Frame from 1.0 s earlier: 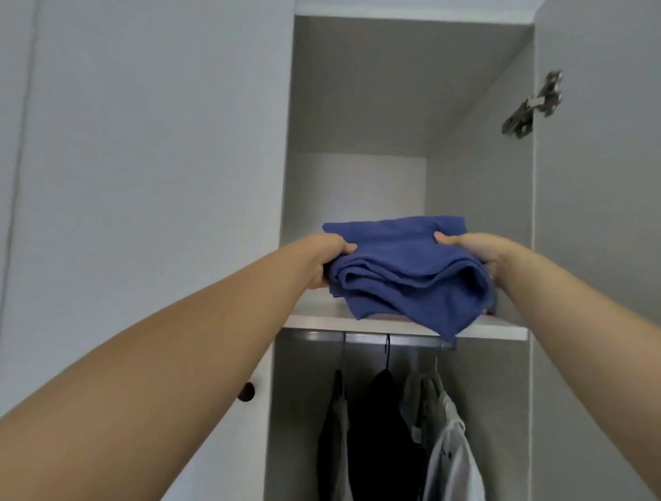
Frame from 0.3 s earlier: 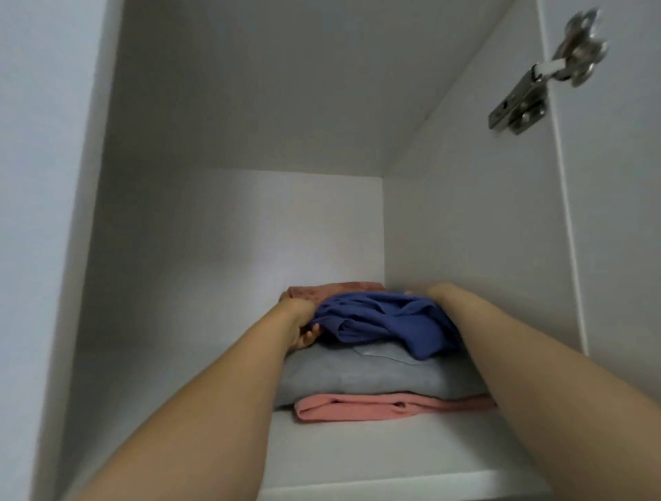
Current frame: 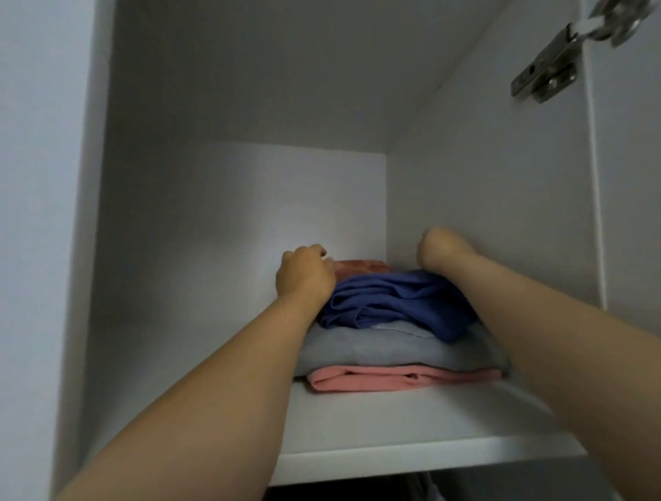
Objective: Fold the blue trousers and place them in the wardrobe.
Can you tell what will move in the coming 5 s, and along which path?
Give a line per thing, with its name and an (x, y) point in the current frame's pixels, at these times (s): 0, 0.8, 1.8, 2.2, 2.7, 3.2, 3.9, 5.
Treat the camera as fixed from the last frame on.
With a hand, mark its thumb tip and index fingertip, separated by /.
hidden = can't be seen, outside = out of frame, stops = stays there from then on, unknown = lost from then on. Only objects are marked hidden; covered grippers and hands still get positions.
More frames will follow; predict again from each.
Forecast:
folded blue trousers: (393, 302) (389, 314) (422, 322) (422, 322) (422, 322) hidden hidden hidden
white wardrobe door with black knob: (633, 207) (633, 207) (633, 207) (633, 207) (633, 207) hidden hidden outside
left hand: (325, 257)/(323, 259) (371, 307)/(361, 298) outside unknown
right hand: (424, 250)/(428, 251) (377, 296)/(379, 297) outside/(405, 489) unknown

